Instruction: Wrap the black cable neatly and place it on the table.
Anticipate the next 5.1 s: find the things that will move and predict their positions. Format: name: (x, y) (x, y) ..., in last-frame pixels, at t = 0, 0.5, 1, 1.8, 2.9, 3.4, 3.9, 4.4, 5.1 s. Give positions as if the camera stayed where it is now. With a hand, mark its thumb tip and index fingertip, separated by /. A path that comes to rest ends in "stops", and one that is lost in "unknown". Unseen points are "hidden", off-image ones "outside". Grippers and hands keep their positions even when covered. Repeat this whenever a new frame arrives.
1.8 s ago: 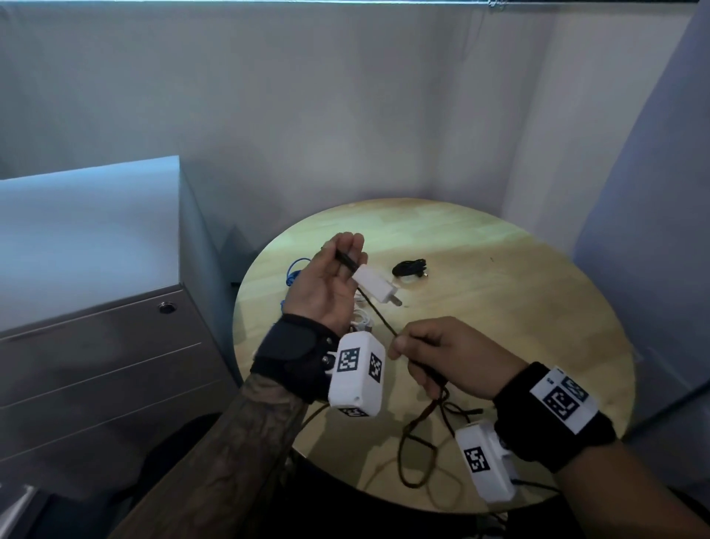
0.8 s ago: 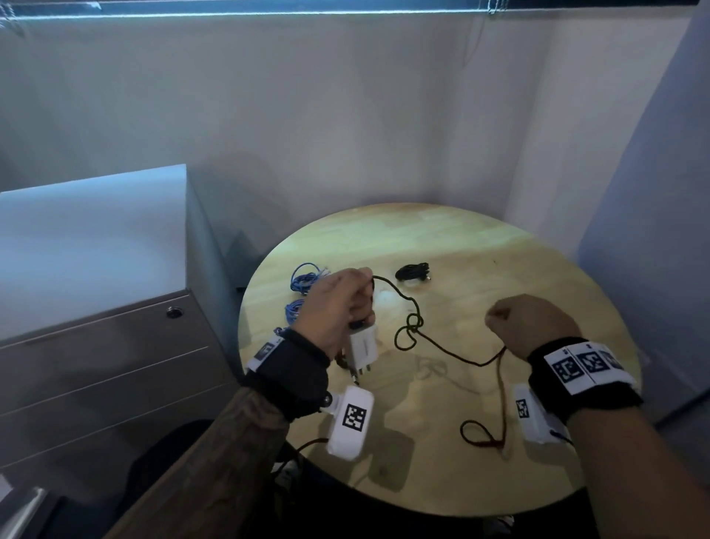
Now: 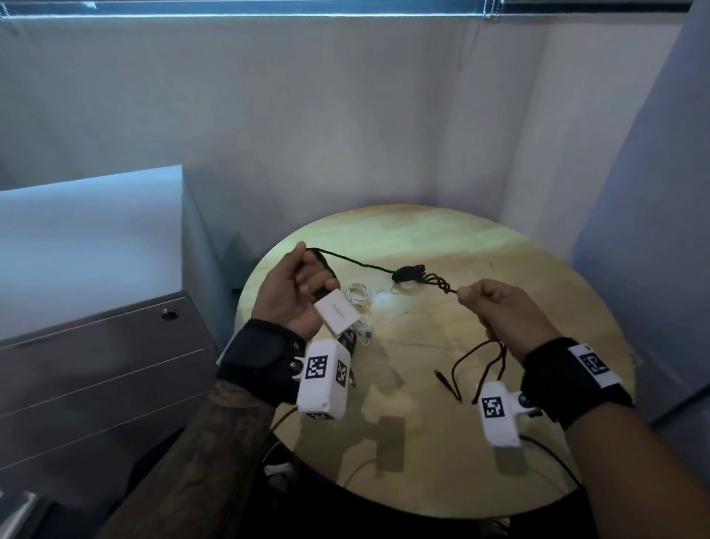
black cable with white charger: (383, 271) (401, 327) (412, 326) (423, 295) (377, 308) (377, 326) (364, 312) (368, 309) (389, 316)
left hand: (308, 246)/(308, 262) (349, 272)/(344, 291) (399, 296)/(409, 303) (392, 297)/(385, 325) (355, 266)/(360, 282) (371, 292)/(383, 299) (359, 283)/(350, 312) (346, 269)/(352, 282) (385, 279)/(392, 296)
right hand: (461, 292)/(465, 309) (473, 323)/(485, 344) (435, 303)/(446, 328) (466, 272)/(468, 303) (424, 314)/(415, 329) (398, 348)/(383, 355) (498, 301)/(476, 307) (431, 333)/(442, 352) (416, 289)/(408, 287)

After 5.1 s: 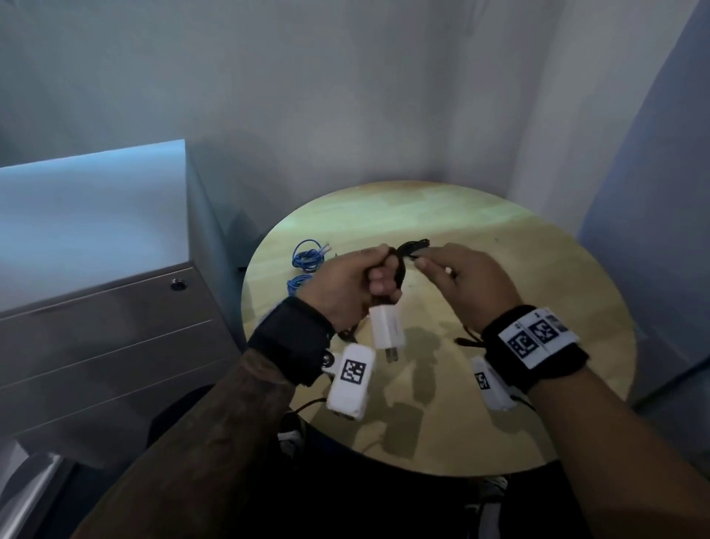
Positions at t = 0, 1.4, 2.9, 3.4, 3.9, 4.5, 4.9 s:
black cable with white charger: (393, 284) (387, 303) (388, 311) (390, 302) (395, 311) (413, 316) (385, 291)
left hand: (390, 247)/(396, 263) (380, 268)/(383, 289) (389, 277)/(388, 278) (377, 274)/(379, 276) (394, 277)/(396, 280) (408, 291)/(426, 292) (381, 270)/(392, 276)
right hand: (420, 257)/(412, 257) (401, 289)/(397, 301) (399, 285)/(392, 267) (396, 271)/(402, 266) (403, 258)/(404, 272) (445, 232)/(432, 249) (424, 260)/(420, 256)

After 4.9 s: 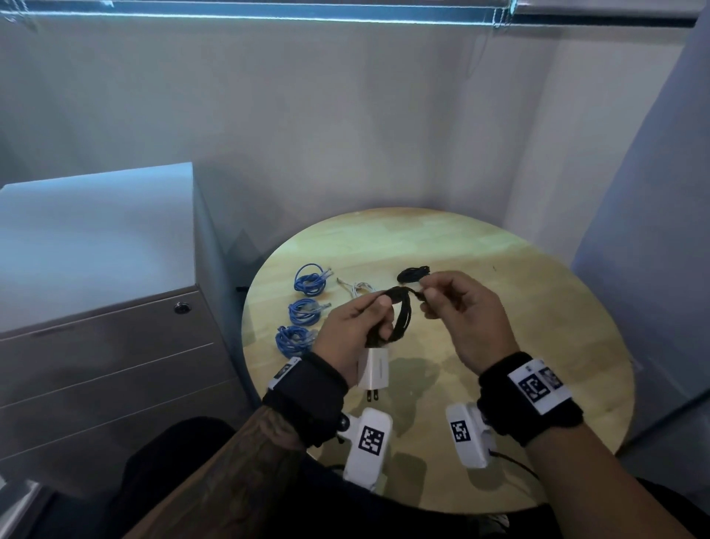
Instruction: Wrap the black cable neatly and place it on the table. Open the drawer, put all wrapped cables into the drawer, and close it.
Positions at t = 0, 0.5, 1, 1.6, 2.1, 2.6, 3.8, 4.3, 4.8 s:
black cable with white charger: (393, 322) (397, 332) (402, 328) (402, 323) (414, 330) (426, 325) (424, 331) stops
white drawer with lock: (102, 345) (102, 345) (102, 345) (102, 345) (102, 345) (102, 345) (102, 345) (86, 355) (76, 392)
left hand: (387, 300)/(399, 306) (392, 308)/(405, 292) (403, 303)/(409, 298) (394, 287)/(398, 302) (409, 301)/(409, 299) (420, 309)/(416, 309) outside outside outside
right hand: (430, 291)/(426, 287) (404, 311)/(402, 326) (409, 322)/(405, 322) (416, 295)/(410, 295) (428, 305)/(419, 297) (458, 309)/(464, 329) outside/(316, 506) unknown

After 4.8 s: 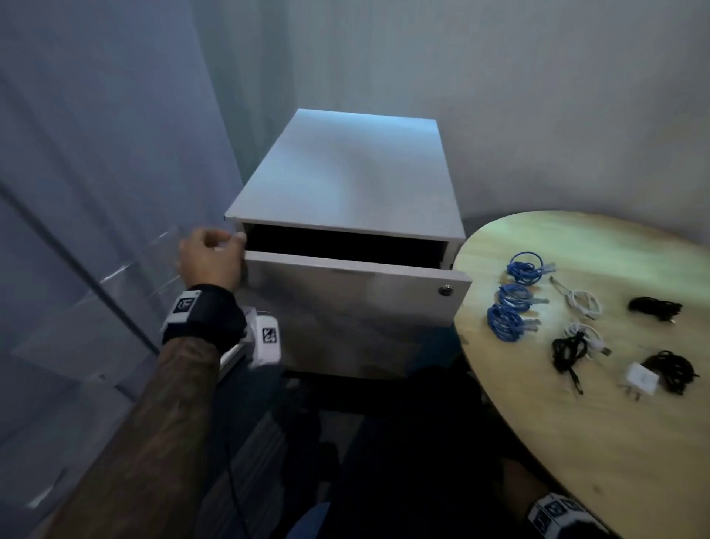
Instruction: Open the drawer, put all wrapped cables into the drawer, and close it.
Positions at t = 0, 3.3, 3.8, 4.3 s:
coiled blue cable: (527, 268) (527, 268) (498, 248) (465, 225)
white drawer with lock: (349, 289) (345, 376) stops
left hand: (242, 227)/(233, 240) (400, 262)/(391, 266) unknown

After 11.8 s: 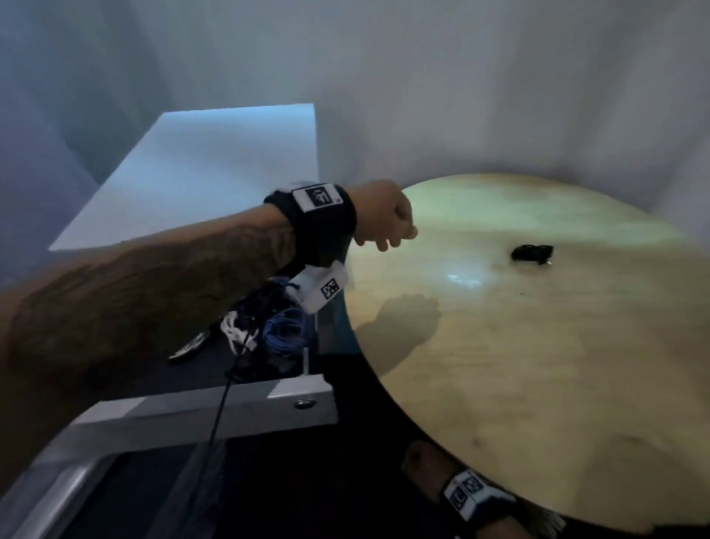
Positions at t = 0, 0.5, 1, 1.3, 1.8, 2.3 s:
small coiled black cable: (531, 253) (413, 273) (300, 291) (234, 302) hidden hidden
white drawer with lock: (194, 420) (194, 420) (194, 420) (194, 420) (166, 419) (215, 279)

